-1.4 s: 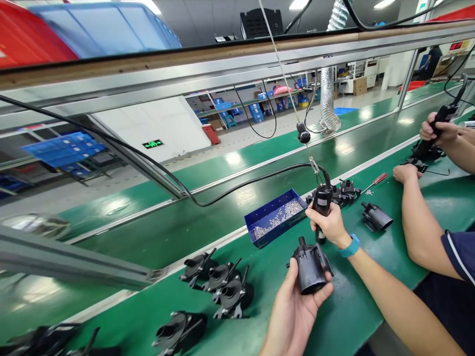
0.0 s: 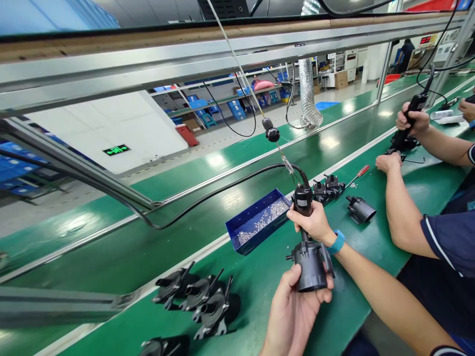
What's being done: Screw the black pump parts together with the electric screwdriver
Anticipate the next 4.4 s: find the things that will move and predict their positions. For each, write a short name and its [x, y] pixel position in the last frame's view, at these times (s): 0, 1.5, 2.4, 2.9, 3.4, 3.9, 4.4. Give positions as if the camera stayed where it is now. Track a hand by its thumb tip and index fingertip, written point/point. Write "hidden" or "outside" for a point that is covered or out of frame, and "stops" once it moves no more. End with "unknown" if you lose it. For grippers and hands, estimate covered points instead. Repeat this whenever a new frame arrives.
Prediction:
black pump housing: [311, 265] [298, 259] [301, 257] [302, 256] [300, 257] [293, 260] [292, 260]
black electric screwdriver: [303, 205] [314, 213] [287, 230] [285, 227] [282, 234] [311, 222] [321, 204]
left hand: [303, 262]/[319, 258] [305, 269]/[293, 251] [305, 270]/[295, 243] [306, 270]/[295, 243] [306, 271]/[295, 244] [299, 270]/[288, 252] [298, 268]/[285, 253]
right hand: [285, 214]/[291, 214] [296, 224]/[299, 218] [276, 252]/[282, 245] [276, 250]/[281, 243] [279, 259]/[274, 247] [313, 222]/[309, 222] [315, 210]/[313, 208]

